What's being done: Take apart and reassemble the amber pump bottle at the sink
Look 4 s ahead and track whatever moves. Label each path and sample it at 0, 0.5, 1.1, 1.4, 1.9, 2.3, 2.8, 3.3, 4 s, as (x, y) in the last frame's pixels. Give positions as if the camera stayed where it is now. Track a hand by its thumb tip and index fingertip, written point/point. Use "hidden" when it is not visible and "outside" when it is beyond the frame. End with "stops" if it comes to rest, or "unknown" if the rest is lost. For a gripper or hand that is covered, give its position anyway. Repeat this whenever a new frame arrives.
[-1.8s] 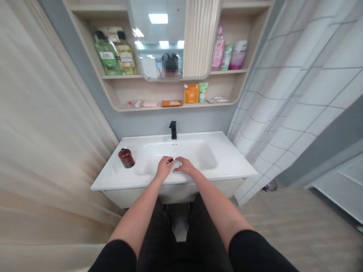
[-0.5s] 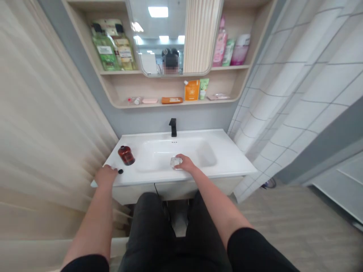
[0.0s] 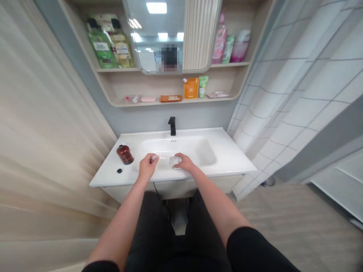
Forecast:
white pump head: (155, 157) (165, 156) (171, 158) stops
left hand: (156, 157)/(155, 157) (167, 156)/(167, 157) (171, 162)/(175, 154) (170, 161)/(175, 154) (170, 160)/(174, 154) (171, 161)/(173, 153) (171, 161)/(172, 153) (173, 161)/(172, 154) (173, 160)/(169, 153)

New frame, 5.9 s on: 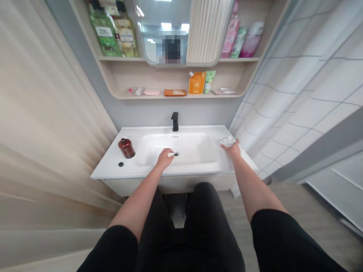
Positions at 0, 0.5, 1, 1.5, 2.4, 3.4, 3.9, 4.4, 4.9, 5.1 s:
left hand: (172, 157)/(174, 154) (173, 154)/(174, 151) (125, 123)/(122, 124) (139, 122)/(133, 122) (177, 154)/(177, 150) (178, 157)/(173, 148) stops

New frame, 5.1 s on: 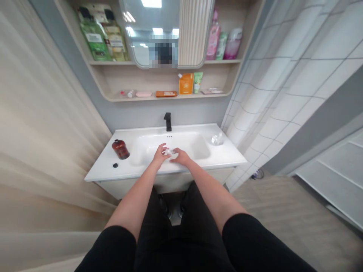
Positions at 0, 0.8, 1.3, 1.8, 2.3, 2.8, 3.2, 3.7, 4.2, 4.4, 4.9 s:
amber bottle: (120, 149) (120, 149) (120, 149) (120, 149) (121, 147) (157, 148) (163, 152) (160, 151) (158, 150) stops
white pump head: (168, 151) (127, 161) (97, 169) (100, 165) (104, 165) (108, 165) stops

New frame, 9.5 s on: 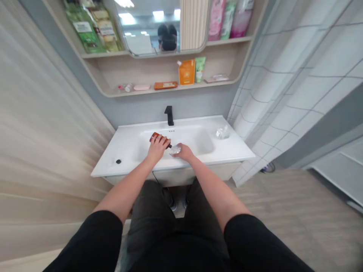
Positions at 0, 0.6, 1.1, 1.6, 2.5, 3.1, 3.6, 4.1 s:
amber bottle: (161, 141) (161, 137) (163, 134) (166, 131) (169, 130) (153, 147) (155, 148) (156, 149)
clear bottle: (175, 150) (175, 149) (176, 147) (177, 146) (178, 146) (177, 146) (191, 143) (234, 144)
left hand: (164, 146)/(170, 141) (165, 143)/(172, 139) (168, 140)/(175, 137) (170, 139)/(177, 136) (170, 140)/(179, 139) (158, 148)/(150, 139) (160, 150)/(153, 142) (161, 151)/(154, 143)
right hand: (172, 156)/(175, 148) (172, 154)/(176, 147) (172, 153)/(176, 145) (172, 152)/(177, 143) (172, 152)/(177, 144) (173, 151)/(177, 144) (188, 145)/(195, 140) (228, 144)/(237, 141)

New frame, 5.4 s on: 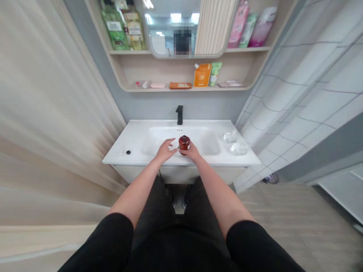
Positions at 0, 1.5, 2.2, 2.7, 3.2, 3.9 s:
amber bottle: (184, 145) (182, 147) (182, 148) (182, 148) (181, 148) (132, 132)
small black cap: (128, 153) (180, 136) (182, 138) (181, 139) (179, 139) (128, 125)
left hand: (176, 149)/(175, 139) (182, 134)/(180, 133) (182, 137)/(182, 134) (180, 139)/(181, 134) (183, 144)/(179, 136) (135, 131)/(127, 123)
right hand: (179, 151)/(183, 143) (177, 153)/(180, 144) (177, 154)/(179, 145) (177, 155)/(179, 145) stops

